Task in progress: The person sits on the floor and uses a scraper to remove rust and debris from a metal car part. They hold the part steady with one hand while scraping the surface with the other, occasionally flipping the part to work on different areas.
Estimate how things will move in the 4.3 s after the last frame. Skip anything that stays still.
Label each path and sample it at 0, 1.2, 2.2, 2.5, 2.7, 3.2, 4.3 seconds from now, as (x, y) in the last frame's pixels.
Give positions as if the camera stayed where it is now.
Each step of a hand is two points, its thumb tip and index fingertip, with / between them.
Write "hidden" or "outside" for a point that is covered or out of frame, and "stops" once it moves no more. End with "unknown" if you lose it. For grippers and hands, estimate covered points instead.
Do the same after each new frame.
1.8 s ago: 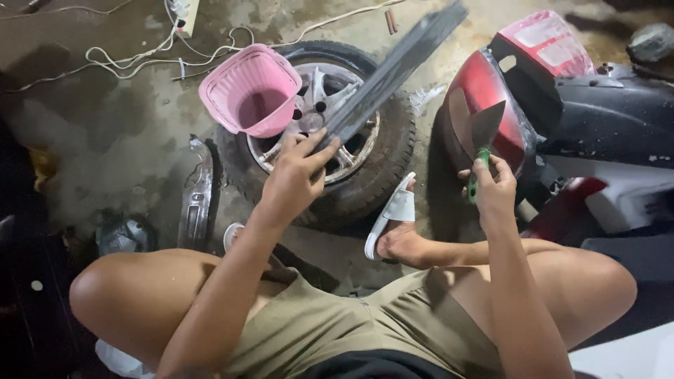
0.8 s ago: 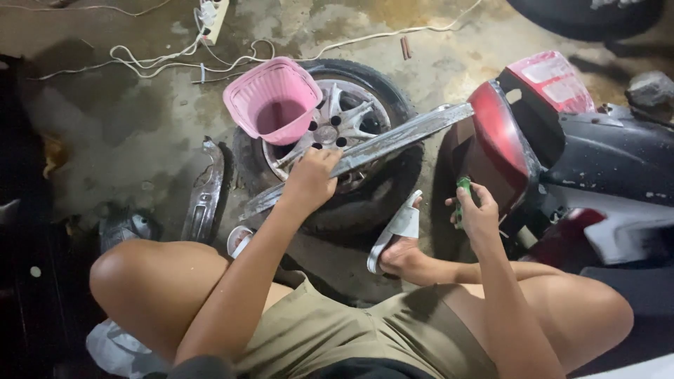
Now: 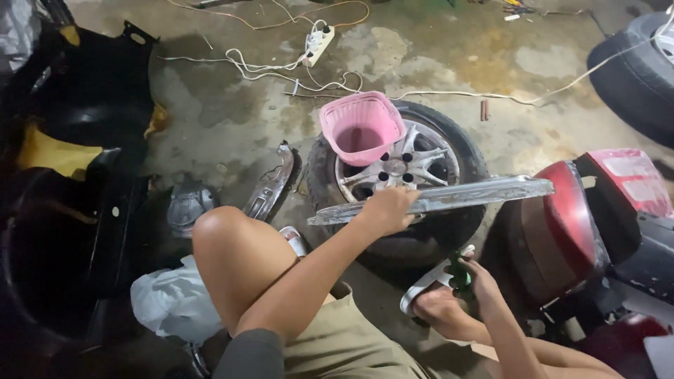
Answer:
rusty metal cover panel: (432, 200) (435, 200) (424, 208) (417, 218) (419, 214) (421, 211) (424, 210)
green-handled scraper: (459, 270) (463, 268) (502, 252) (499, 249) (491, 242) (491, 247) (496, 246)
left hand: (412, 216)/(418, 192) (410, 220)/(416, 197) (395, 189)/(405, 176) (382, 195)/(389, 187) (388, 191)/(393, 183) (393, 188)/(399, 179) (396, 189)/(400, 176)
right hand: (459, 261)/(455, 256) (463, 260)/(460, 259) (498, 256)/(500, 252) (499, 257)/(501, 250) (491, 257)/(495, 246) (485, 257)/(490, 252) (494, 255)/(485, 254)

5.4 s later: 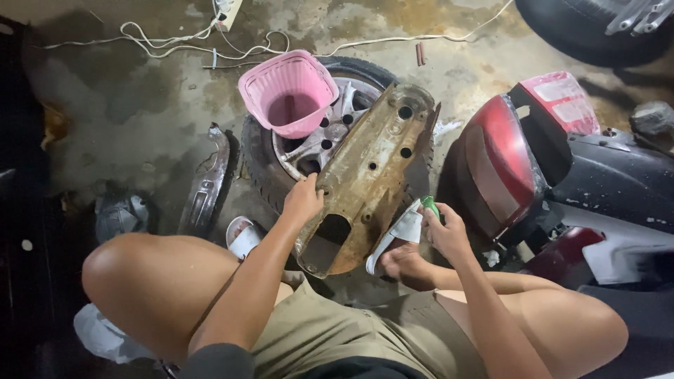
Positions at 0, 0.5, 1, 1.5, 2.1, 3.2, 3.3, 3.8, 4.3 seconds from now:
rusty metal cover panel: (369, 177) (384, 175) (392, 175) stops
green-handled scraper: (427, 200) (437, 194) (415, 208) (417, 189) (415, 192) (413, 169) (415, 166) (415, 170) (419, 177)
left hand: (323, 192)/(316, 177) (338, 203)/(336, 191) (353, 214)/(347, 194) (354, 218)/(350, 193) stops
right hand: (429, 210)/(426, 207) (434, 208)/(439, 197) (414, 229)/(417, 212) (414, 203)/(418, 191) (415, 206)/(419, 195) (413, 187)/(419, 177) (413, 181)/(418, 170) (413, 187)/(420, 175) (420, 191)/(423, 178)

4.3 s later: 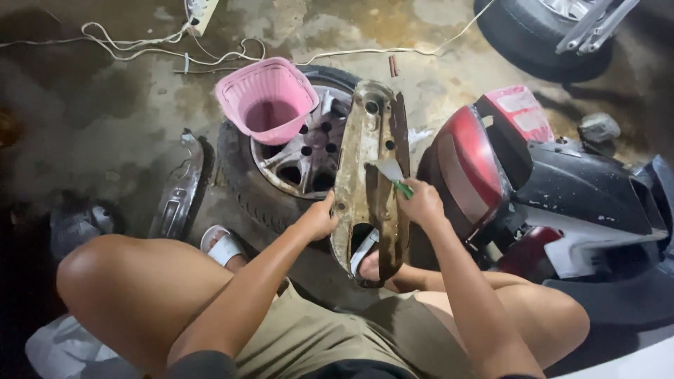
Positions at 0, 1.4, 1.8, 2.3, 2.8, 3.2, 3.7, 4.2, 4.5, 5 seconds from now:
green-handled scraper: (397, 180) (393, 179) (393, 182) (392, 184) (393, 182) (393, 168) (399, 170) (399, 170) (396, 165) (396, 204)
right hand: (398, 193)/(400, 181) (395, 192)/(399, 184) (397, 196)/(400, 184) (395, 201)/(397, 190) (395, 198)/(396, 186) (398, 179)/(400, 171) (401, 182)/(404, 174) (402, 178)/(404, 171) (396, 177)/(397, 168) (397, 222)/(400, 207)

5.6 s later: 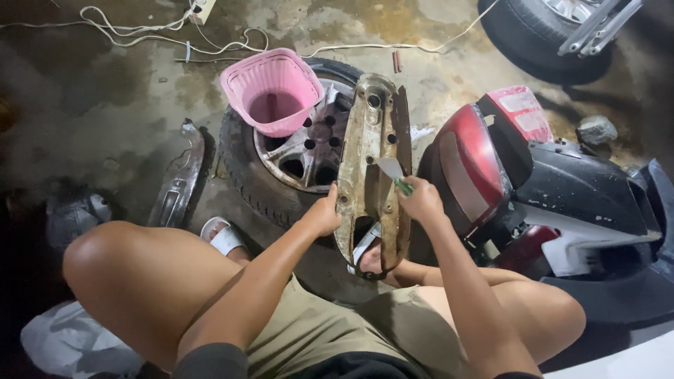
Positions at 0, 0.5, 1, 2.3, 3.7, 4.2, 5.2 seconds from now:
rusty metal cover panel: (372, 174) (371, 174) (370, 174) (373, 170) (377, 169) (386, 172) (388, 181)
green-handled scraper: (398, 178) (396, 188) (396, 207) (398, 175) (400, 198) (403, 187) (407, 201)
left hand: (339, 221)/(334, 189) (339, 220)/(334, 189) (338, 221)/(334, 189) (339, 204)/(343, 173) (358, 209)/(359, 176) (363, 209)/(373, 173) (363, 211)/(371, 181)
right hand: (398, 195)/(401, 184) (396, 202)/(399, 193) (397, 224)/(402, 213) (395, 190)/(394, 186) (400, 215)/(399, 208) (408, 209)/(402, 197) (411, 220)/(403, 213)

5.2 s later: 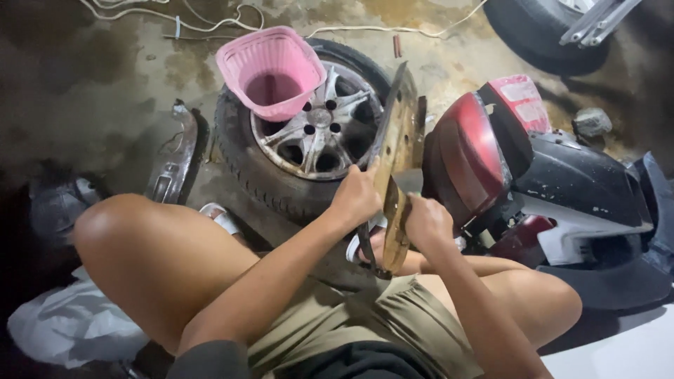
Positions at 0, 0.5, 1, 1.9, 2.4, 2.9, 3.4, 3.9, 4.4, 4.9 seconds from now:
rusty metal cover panel: (395, 166) (401, 170) (396, 170) (368, 150) (375, 146) (381, 145) (383, 143) (386, 145) (388, 144) (381, 144)
green-handled scraper: (411, 187) (415, 183) (400, 223) (395, 199) (381, 206) (382, 206) (365, 209) (356, 211) (359, 196) (355, 208)
left hand: (368, 197)/(377, 166) (371, 197)/(382, 163) (361, 185)/(371, 152) (337, 174)/(342, 147) (350, 176)/(359, 147) (371, 164)/(369, 153) (371, 157)/(364, 151) (369, 156)/(368, 153) stops
right hand: (415, 206)/(406, 199) (418, 208)/(411, 203) (404, 242)/(400, 231) (403, 221)/(403, 204) (387, 221)/(385, 210) (386, 230)/(387, 211) (363, 250)/(365, 211) (368, 245)/(354, 214) (362, 243)/(353, 217) (365, 254)/(357, 214)

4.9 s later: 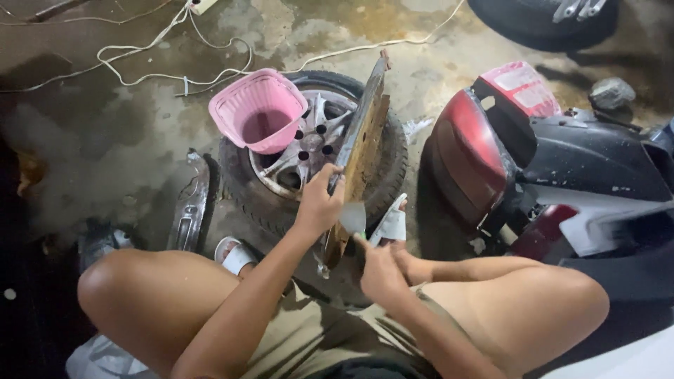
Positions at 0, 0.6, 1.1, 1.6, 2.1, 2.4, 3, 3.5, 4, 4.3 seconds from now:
rusty metal cover panel: (356, 163) (358, 163) (358, 162) (355, 162) (352, 165) (350, 166) (336, 171) stops
green-handled scraper: (356, 226) (364, 193) (365, 181) (358, 201) (375, 182) (364, 195) (365, 195) (366, 199) stops
left hand: (340, 178)/(343, 173) (342, 180)/(345, 173) (342, 180)/(345, 174) (339, 179)/(346, 174) (341, 179)/(341, 176) (334, 176)/(334, 171) (306, 185)/(307, 171) (303, 196)/(297, 178) (298, 202)/(295, 186) (298, 203)/(294, 184)
right hand: (373, 270)/(358, 231) (356, 231)/(360, 206) (373, 203)/(369, 189) (365, 227)/(357, 218) (369, 194)/(375, 182) (367, 204)/(367, 197) (372, 203)/(371, 198) (366, 215)/(371, 204) (362, 219)/(368, 205) (363, 223)/(369, 207)

